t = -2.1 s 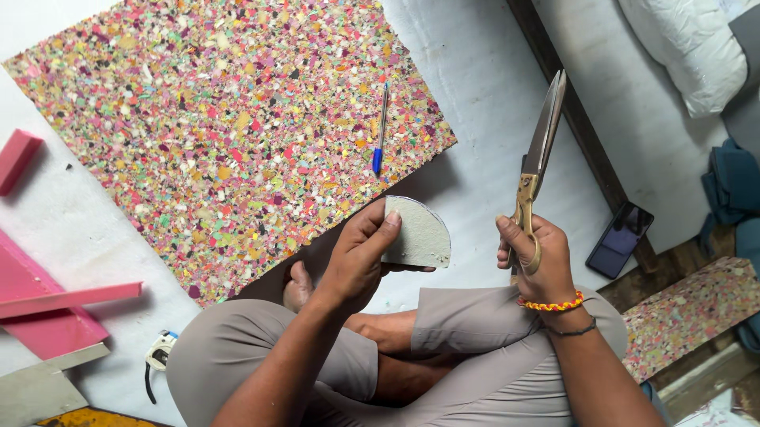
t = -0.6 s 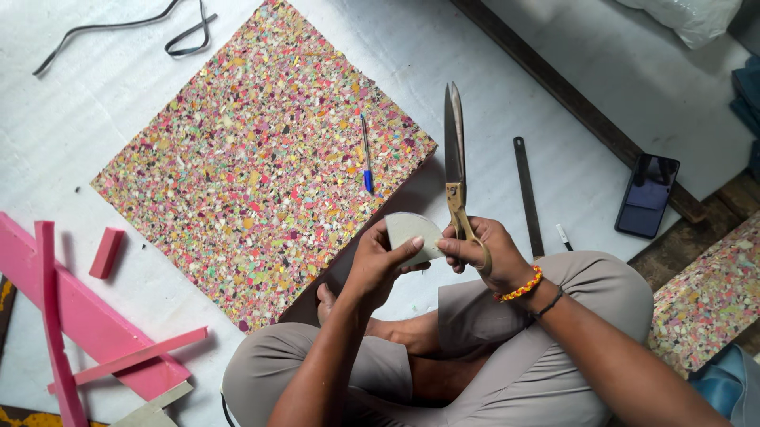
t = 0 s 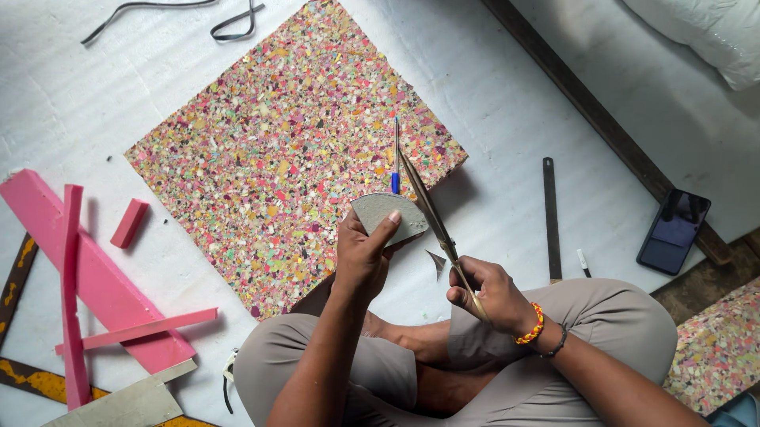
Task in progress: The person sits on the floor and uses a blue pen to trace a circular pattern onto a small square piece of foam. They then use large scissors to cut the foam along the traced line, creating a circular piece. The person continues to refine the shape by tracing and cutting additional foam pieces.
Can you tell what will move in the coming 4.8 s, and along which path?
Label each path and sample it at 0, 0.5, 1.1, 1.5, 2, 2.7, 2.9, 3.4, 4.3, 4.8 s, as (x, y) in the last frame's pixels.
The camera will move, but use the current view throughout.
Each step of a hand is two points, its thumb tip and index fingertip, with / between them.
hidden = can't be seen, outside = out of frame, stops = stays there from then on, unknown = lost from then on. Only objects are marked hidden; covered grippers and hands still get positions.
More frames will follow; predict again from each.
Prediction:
large brass-handled scissors: (444, 240) (446, 244) (447, 243) (489, 196) (531, 163) (527, 150) stops
quarter-circle cardboard template: (389, 218) (390, 219) (389, 221) (384, 225) (356, 225) (330, 206) (326, 198) (332, 192) (414, 159) (445, 136)
blue-capped pen: (397, 159) (397, 159) (397, 159) (397, 159) (397, 159) (397, 159) (397, 159) (397, 159) (561, 124) (533, 124)
left hand: (395, 216)/(393, 205) (395, 217)/(393, 208) (394, 219)/(394, 209) (389, 223)/(384, 196) (316, 193)/(363, 195) (345, 209)/(334, 192) (339, 205)/(316, 186) (324, 199)/(313, 173) (408, 162)/(402, 138) (452, 175)/(424, 120)
right hand: (444, 293)/(457, 288) (442, 297)/(460, 290) (442, 294)/(466, 290) (475, 227)/(475, 238) (496, 199)/(527, 199) (416, 259)/(425, 238) (420, 254)/(430, 242) (416, 168)/(390, 155) (560, 126)/(567, 124) (538, 116)/(545, 114)

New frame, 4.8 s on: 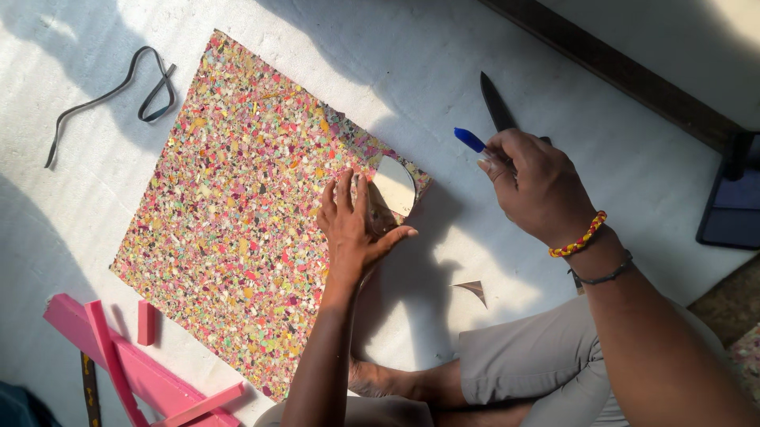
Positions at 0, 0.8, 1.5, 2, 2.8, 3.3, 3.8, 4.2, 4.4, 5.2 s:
quarter-circle cardboard template: (392, 187) (398, 180) (399, 179) (400, 180) (399, 178) (399, 174) (407, 177) (405, 179) stops
blue-capped pen: (489, 153) (488, 145) (493, 145) (479, 152) (441, 163) (442, 161) (449, 151) (474, 147) (446, 186) (446, 203)
left hand: (414, 231)/(362, 177) (412, 216)/(375, 168) (413, 214)/(378, 167) (414, 219)/(377, 166) (411, 215)/(378, 168) (411, 195)/(386, 152) (420, 200)/(400, 156) (422, 201)/(403, 158) (421, 204)/(402, 159) (421, 207)/(400, 159)
right hand: (484, 159)/(494, 150) (486, 147)/(495, 139) (490, 147)/(500, 145) (475, 154)/(485, 150) (407, 185)/(435, 165) (405, 182)/(433, 171) (413, 168)/(436, 157) (449, 144)/(451, 139) (432, 188)/(427, 174) (432, 208)/(426, 195)

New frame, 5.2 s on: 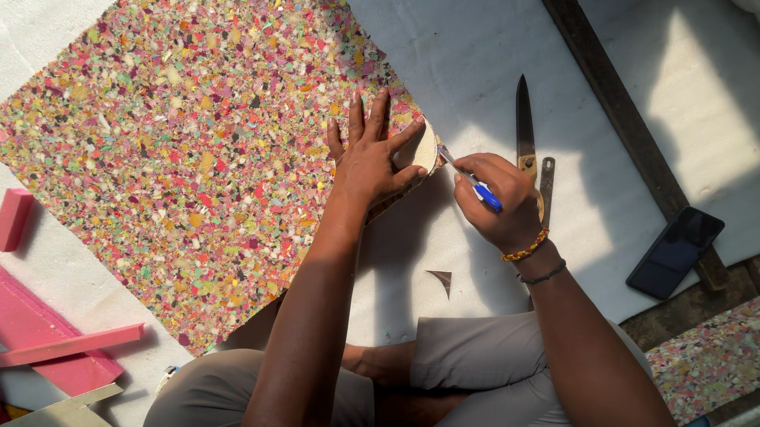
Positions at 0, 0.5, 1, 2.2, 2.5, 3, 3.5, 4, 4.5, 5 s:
quarter-circle cardboard template: (417, 147) (419, 150) (420, 149) (415, 146) (415, 146) (417, 147) (484, 133) (478, 177) (511, 132) (472, 162)
blue-capped pen: (470, 180) (460, 198) (480, 166) (454, 87) (468, 93) (501, 124) (526, 133) (499, 152) (569, 116) (526, 154)
large multicoloured speckled foam block: (208, 136) (208, 136) (208, 136) (208, 136) (208, 136) (208, 136) (208, 136) (208, 136) (245, 140) (277, 57)
left hand: (427, 178)/(424, 121) (426, 177)/(425, 123) (427, 177)/(424, 121) (424, 174)/(422, 121) (426, 173)/(422, 120) (432, 172)/(427, 115) (377, 246)/(346, 171) (170, 295)/(134, 275) (181, 308)/(184, 317) (340, 267)/(318, 270)
right hand: (461, 180)/(458, 165) (449, 196)/(449, 188) (462, 159)/(460, 164) (426, 78)/(442, 88) (441, 85)/(449, 85) (469, 117)/(468, 99) (479, 102)/(501, 100) (474, 155)/(475, 144) (528, 106)/(538, 90) (476, 168)/(499, 120)

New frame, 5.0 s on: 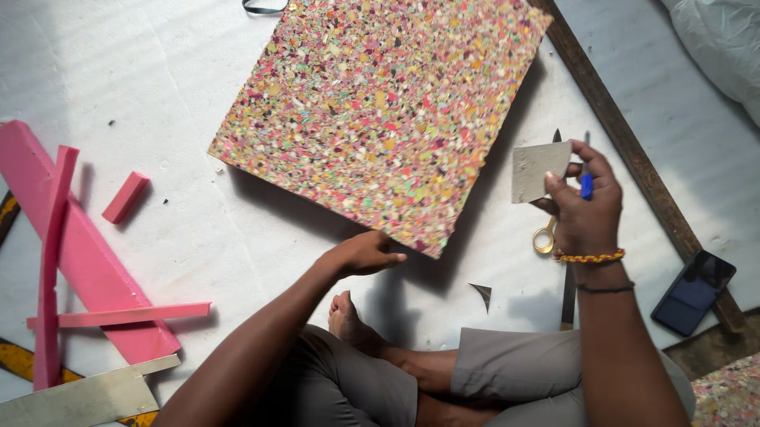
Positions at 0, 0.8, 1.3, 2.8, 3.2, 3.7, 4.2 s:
quarter-circle cardboard template: (540, 172) (454, 221) stops
blue-capped pen: (587, 167) (514, 210) (493, 210) (504, 217) stops
large multicoloured speckled foam block: (382, 89) (407, 127) stops
left hand: (409, 259)/(385, 263) (437, 256)/(436, 203) (423, 249)/(434, 202) (419, 245)/(439, 200) stops
right hand: (544, 176)/(564, 142) (482, 201)/(491, 195) (467, 221)/(472, 204) (475, 204)/(477, 205) (468, 214)/(481, 206) stops

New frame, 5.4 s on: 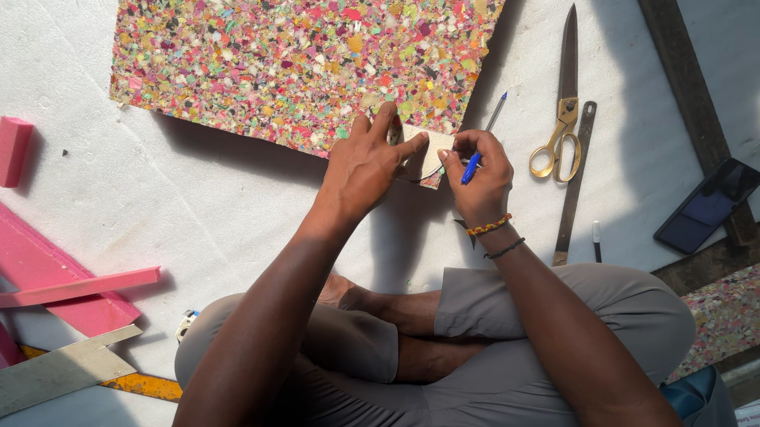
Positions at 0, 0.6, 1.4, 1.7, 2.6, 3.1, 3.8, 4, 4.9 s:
blue-capped pen: (483, 139) (572, 135) (461, 187) (472, 185) (503, 157) (415, 202) (452, 174) (460, 171) (445, 193)
left hand: (399, 163)/(427, 137) (395, 162)/(428, 139) (398, 155)/(428, 135) (397, 157)/(428, 135) (397, 159)/(428, 138) (404, 158)/(431, 140) (412, 152)/(431, 140) stops
right hand: (438, 137)/(451, 126) (558, 132)/(540, 121) (456, 195)/(444, 184) (465, 193)/(452, 181) (488, 163)/(485, 153) (414, 201)/(419, 192) (442, 183)/(435, 175) (452, 180)/(444, 173) (435, 194)/(435, 184)

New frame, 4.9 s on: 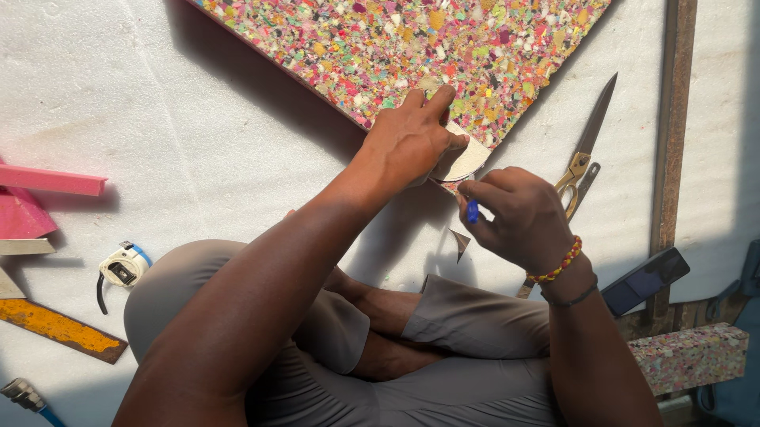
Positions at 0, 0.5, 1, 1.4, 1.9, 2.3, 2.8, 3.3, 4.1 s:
blue-capped pen: (470, 203) (462, 207) (482, 206) (490, 210) (479, 210) (488, 209) (523, 188) (540, 177) (521, 188)
left hand: (437, 150)/(465, 144) (444, 151)/(465, 143) (445, 155)/(466, 146) (444, 154)/(464, 144) (443, 154)/(465, 145) (440, 152)/(466, 144) (432, 158)/(459, 151) (429, 160)/(464, 147) (426, 167)/(466, 147)
right hand: (460, 200)/(464, 190) (450, 210)/(445, 196) (476, 215)/(463, 200) (484, 218)/(470, 204) (473, 218)/(461, 205) (480, 217)/(470, 203) (517, 197)/(503, 184) (532, 185)/(521, 174) (507, 191)/(505, 181)

